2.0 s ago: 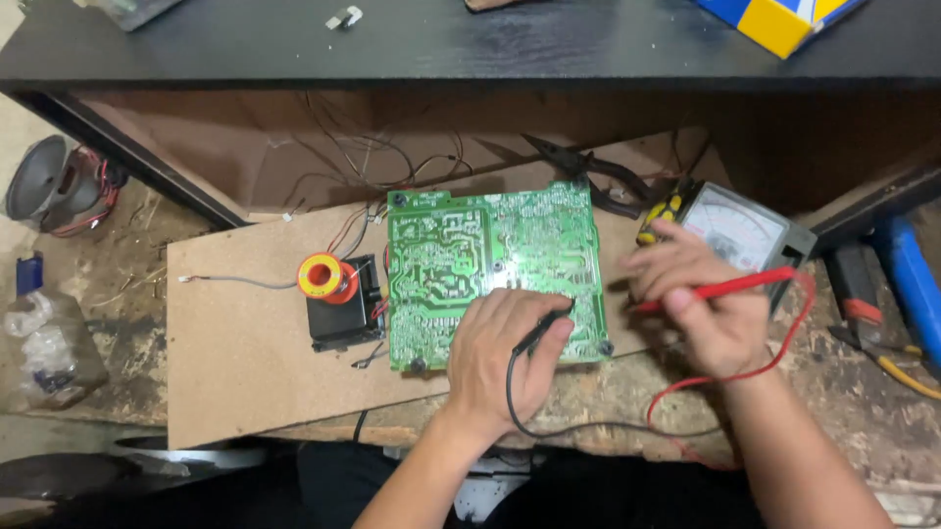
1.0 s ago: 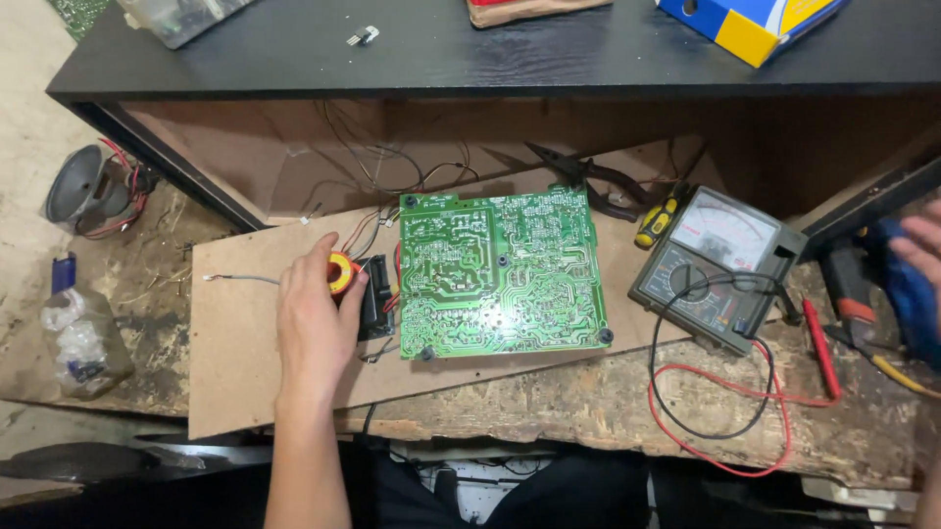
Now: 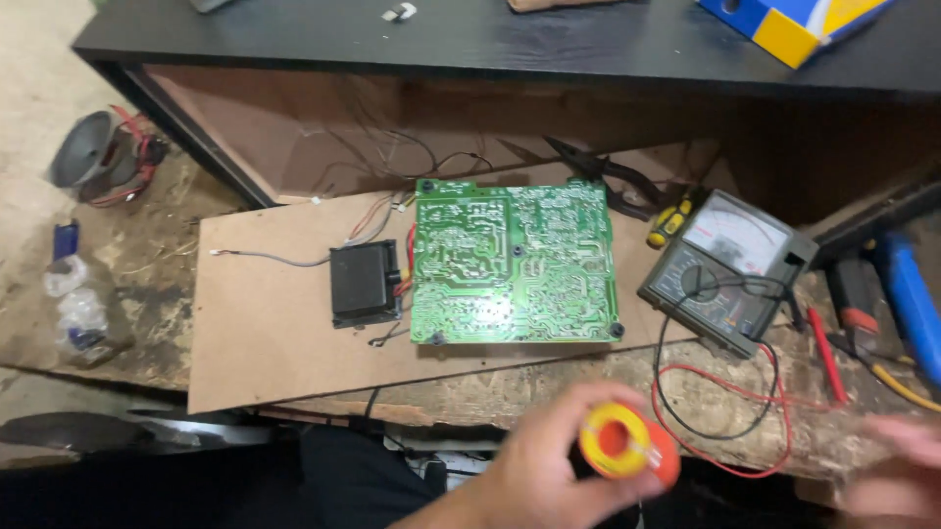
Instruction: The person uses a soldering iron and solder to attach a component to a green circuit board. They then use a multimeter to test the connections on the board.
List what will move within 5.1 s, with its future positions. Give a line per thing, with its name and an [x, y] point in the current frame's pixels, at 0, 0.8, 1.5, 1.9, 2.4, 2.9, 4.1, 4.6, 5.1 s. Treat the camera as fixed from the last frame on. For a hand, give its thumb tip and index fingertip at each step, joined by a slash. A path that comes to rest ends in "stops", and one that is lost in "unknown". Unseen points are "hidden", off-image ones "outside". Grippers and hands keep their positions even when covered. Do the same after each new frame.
orange solder spool with yellow label: [623, 444] [612, 438] [535, 304] [550, 288] [557, 287] [563, 287] [576, 281] [331, 286] [536, 291]
orange-handled soldering iron: hidden [709, 390] [787, 289] [764, 305] [759, 312] [757, 313] [757, 313] [796, 324] [830, 334]
left hand: [649, 477]/[632, 396] [651, 466]/[619, 404] [538, 311]/[521, 277] [548, 296]/[532, 260] [557, 299]/[541, 262] [560, 300]/[547, 263] [571, 298]/[559, 263] [358, 293]/[328, 276] [544, 310]/[527, 271]

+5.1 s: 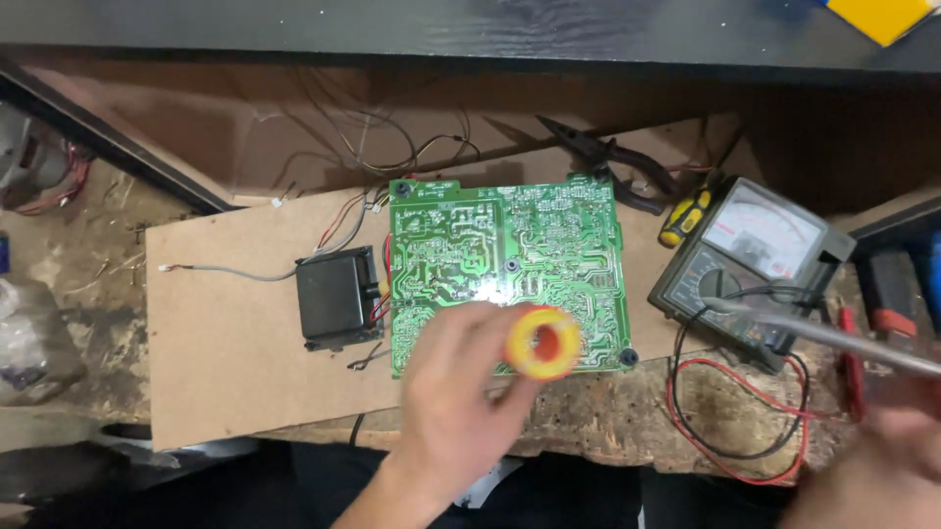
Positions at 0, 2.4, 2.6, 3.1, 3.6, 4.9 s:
orange solder spool with yellow label: [541, 342] [329, 281] [331, 282] [326, 283] [327, 282] [469, 520]
orange-handled soldering iron: [868, 347] [829, 322] [774, 323] [767, 338] [761, 339] hidden
left hand: [550, 356]/[529, 313] [360, 285]/[321, 275] [360, 285]/[322, 276] [357, 286]/[319, 278] [358, 285]/[321, 280] [558, 525]/[479, 482]
right hand: [890, 330]/[880, 339] [874, 294]/[882, 324] [856, 340]/[825, 317] [842, 355]/[812, 331] [835, 354]/[804, 334] [911, 504]/[858, 499]

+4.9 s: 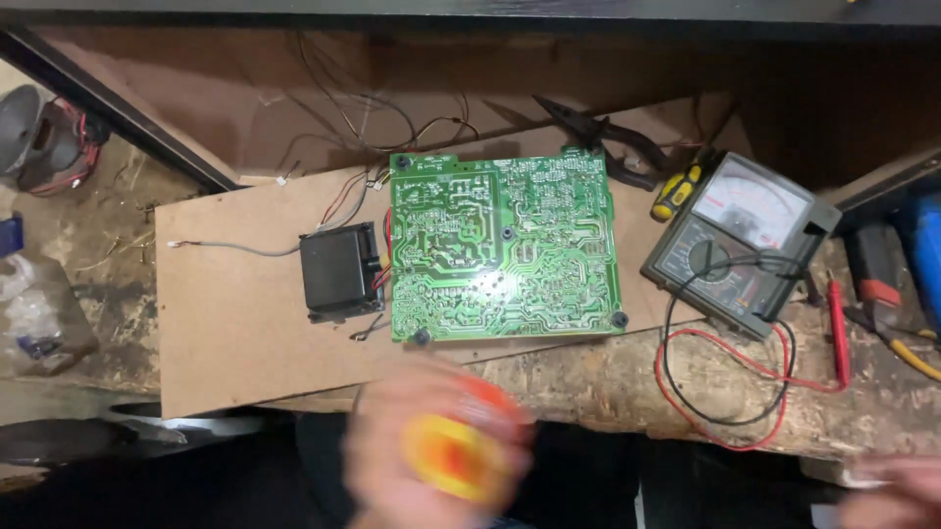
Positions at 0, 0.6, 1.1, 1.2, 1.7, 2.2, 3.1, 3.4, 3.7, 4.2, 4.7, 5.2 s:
orange solder spool with yellow label: [463, 441] [597, 481] [472, 313] [480, 297] [503, 286] [503, 287] [502, 285] [508, 283] stops
orange-handled soldering iron: hidden [727, 424] [846, 204] [810, 227] [758, 298] [751, 305] [757, 304] [754, 305] [750, 306] [751, 311] [747, 310] [742, 318]
left hand: [546, 443]/[473, 410] [651, 506]/[616, 444] [500, 311]/[464, 272] [495, 295]/[469, 258] [512, 288]/[489, 252] [511, 289]/[489, 253] [507, 285]/[487, 251] [516, 285]/[490, 249] stops
right hand: [901, 471]/[851, 469] [714, 484]/[692, 442] [911, 249]/[872, 225] [912, 246]/[878, 226] [852, 313]/[823, 296] [850, 310]/[809, 304] [869, 337]/[821, 305] [854, 310]/[816, 307] [853, 318]/[813, 309] [855, 325]/[813, 312] [850, 322]/[807, 315] [867, 360]/[807, 322]

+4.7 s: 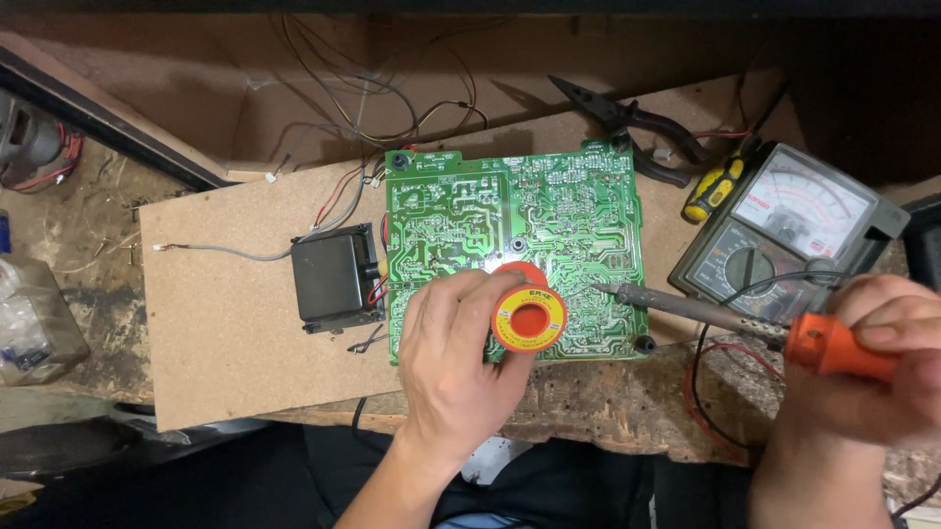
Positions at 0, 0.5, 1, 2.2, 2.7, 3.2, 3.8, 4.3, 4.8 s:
orange-handled soldering iron: [797, 338] [792, 348] [792, 347] [788, 358] [783, 365] [781, 371] [778, 369] [784, 368] [774, 372]
left hand: [531, 316]/[510, 279] [533, 314]/[508, 280] [535, 311]/[510, 278] [537, 309]/[519, 275] [543, 298]/[529, 270] [548, 298]/[529, 270] [529, 304]/[503, 277] [544, 297]/[518, 272] [550, 295]/[527, 267]
right hand: [930, 366]/[871, 348] outside/[871, 357] outside/[873, 351] outside/[869, 375] [926, 430]/[857, 381] [923, 444]/[850, 393] [904, 436]/[849, 398] [928, 439]/[858, 391] [909, 450]/[845, 391]

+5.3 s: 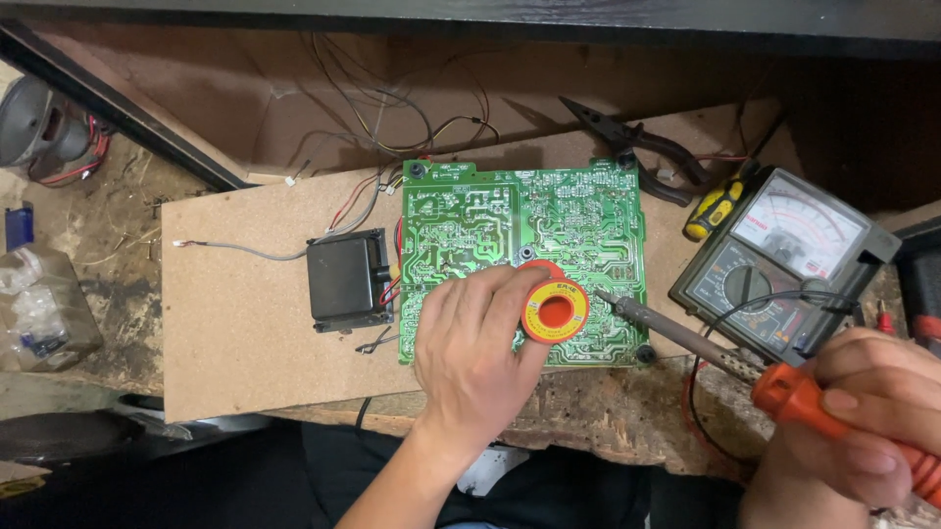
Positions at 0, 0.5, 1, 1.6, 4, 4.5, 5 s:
orange solder spool with yellow label: [553, 307] [555, 307] [346, 279] [314, 251] [318, 247] [325, 249] [304, 253]
orange-handled soldering iron: [767, 385] [762, 385] [781, 386] [778, 384] hidden hidden outside
left hand: [556, 300]/[539, 272] [561, 300]/[541, 272] [387, 272]/[342, 255] [344, 250]/[312, 246] [350, 251]/[311, 240] [363, 243]/[315, 236] [347, 244]/[297, 244]
right hand: [893, 470]/[832, 410] [863, 453]/[835, 414] [932, 454]/[848, 422] [910, 480]/[854, 418] unknown

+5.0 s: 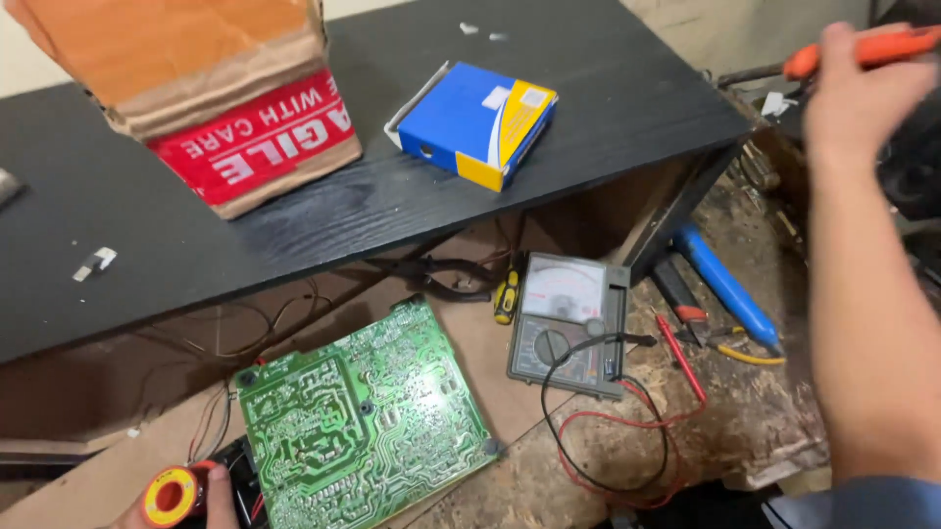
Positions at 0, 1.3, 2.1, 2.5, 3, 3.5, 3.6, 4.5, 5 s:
orange solder spool with yellow label: [174, 495] [181, 490] stops
red multimeter probe: [679, 357] [671, 367] [501, 396] [503, 398] [507, 397] [505, 398] [505, 401] stops
left hand: [221, 462]/[164, 489] [220, 472]/[163, 484] [224, 458]/[178, 470] stops
right hand: [849, 24]/[861, 54] [610, 390]/[618, 369] [452, 410]/[458, 419] [452, 411]/[456, 417] [455, 413]/[458, 418] [454, 415]/[456, 419] [453, 414]/[458, 422] [456, 412]/[456, 417] [456, 419]/[459, 426]

